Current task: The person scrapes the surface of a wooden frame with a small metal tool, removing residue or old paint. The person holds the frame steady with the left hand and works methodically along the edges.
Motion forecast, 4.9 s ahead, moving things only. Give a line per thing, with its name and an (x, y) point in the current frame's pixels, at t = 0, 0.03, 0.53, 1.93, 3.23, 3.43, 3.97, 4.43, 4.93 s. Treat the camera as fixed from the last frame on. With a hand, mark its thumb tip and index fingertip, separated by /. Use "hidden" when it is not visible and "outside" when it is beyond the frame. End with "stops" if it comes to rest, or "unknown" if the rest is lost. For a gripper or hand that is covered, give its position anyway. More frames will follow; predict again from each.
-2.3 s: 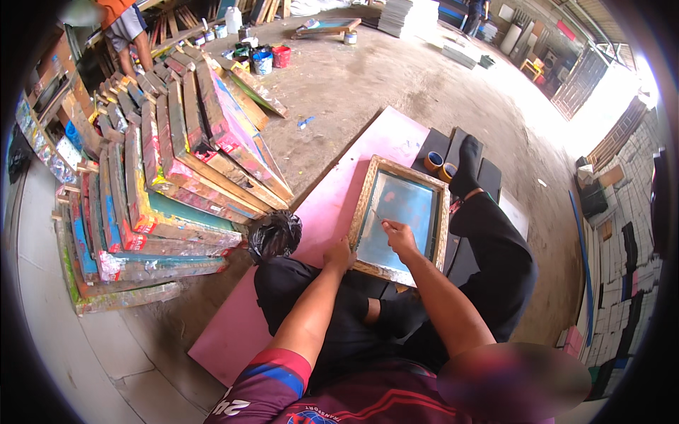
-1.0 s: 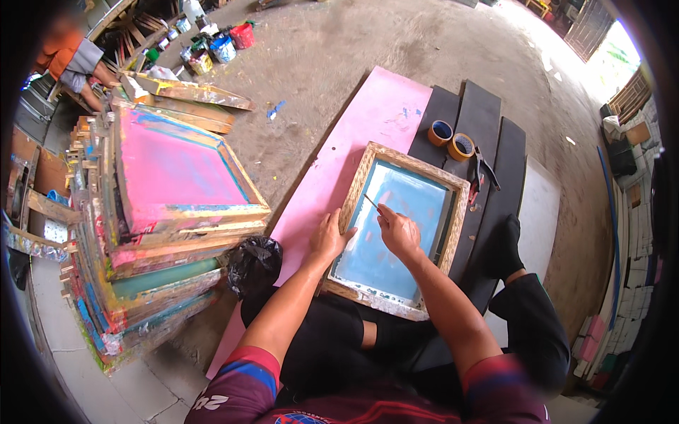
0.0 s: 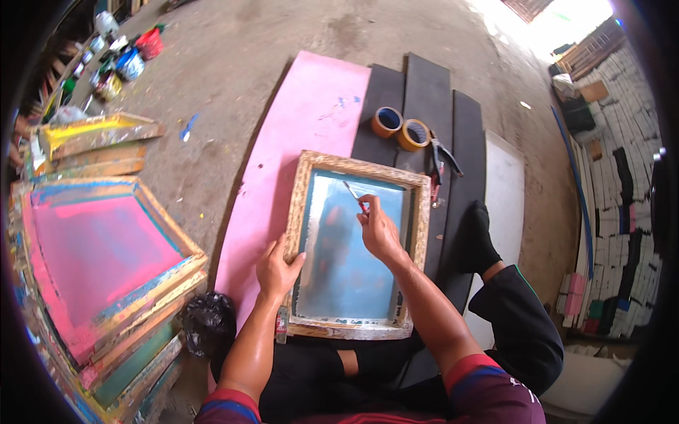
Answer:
small red-handled screwdriver: (359, 200) (370, 200) (441, 177) (302, 281) (312, 223) (310, 223) (313, 221) stops
dark-handled pliers: (440, 156) (440, 156) (445, 157) (265, 255) (284, 242) (283, 244) (293, 247) stops
left hand: (305, 254)/(286, 233) (305, 254)/(286, 233) (296, 251)/(277, 232) (266, 245)/(262, 231) (296, 246)/(289, 240) (298, 249)/(291, 241) (304, 259)/(289, 235) stops
right hand: (361, 216)/(365, 203) (369, 213)/(374, 200) (434, 177)/(444, 180) (290, 284)/(295, 290) (324, 239)/(315, 222) (324, 246)/(315, 224) (327, 239)/(315, 220) (325, 232)/(317, 218) (324, 231)/(317, 218)

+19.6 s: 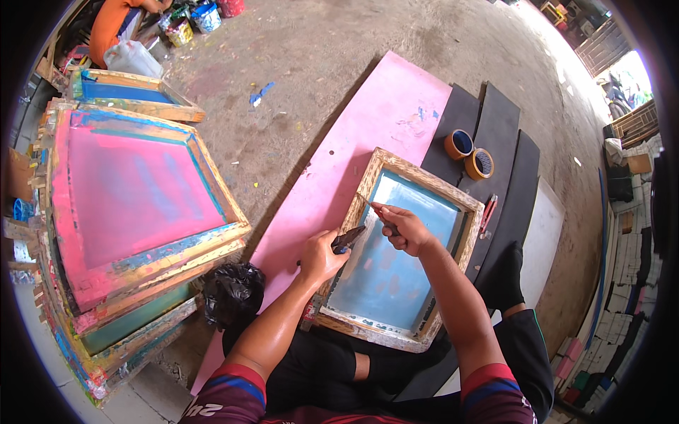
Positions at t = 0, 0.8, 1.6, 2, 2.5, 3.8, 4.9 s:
right hand: (382, 208)/(371, 205) (380, 227)/(376, 214) (379, 228)/(375, 215) (377, 230)/(374, 216) (380, 222)/(376, 213) (377, 221)/(375, 209) (381, 213)/(379, 201)

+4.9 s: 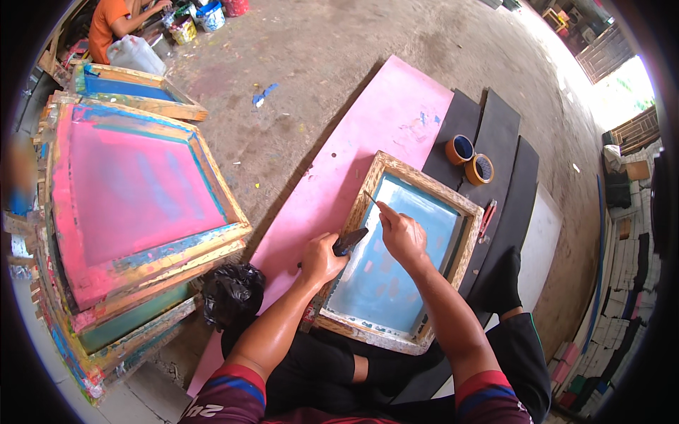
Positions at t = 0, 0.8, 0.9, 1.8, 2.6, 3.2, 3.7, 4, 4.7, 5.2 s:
small red-handled screwdriver: (377, 204) (380, 203) (377, 205) (387, 188) (379, 201) (377, 202) (379, 205) (379, 203) (383, 201) (380, 207)
right hand: (382, 217)/(380, 205) (384, 214)/(381, 200) (384, 213)/(380, 201) (390, 200)/(388, 191) (386, 212)/(382, 202) (383, 217)/(378, 203) (381, 212)/(377, 202) (382, 211)/(382, 200) (387, 198)/(378, 199) (386, 218)/(384, 208)

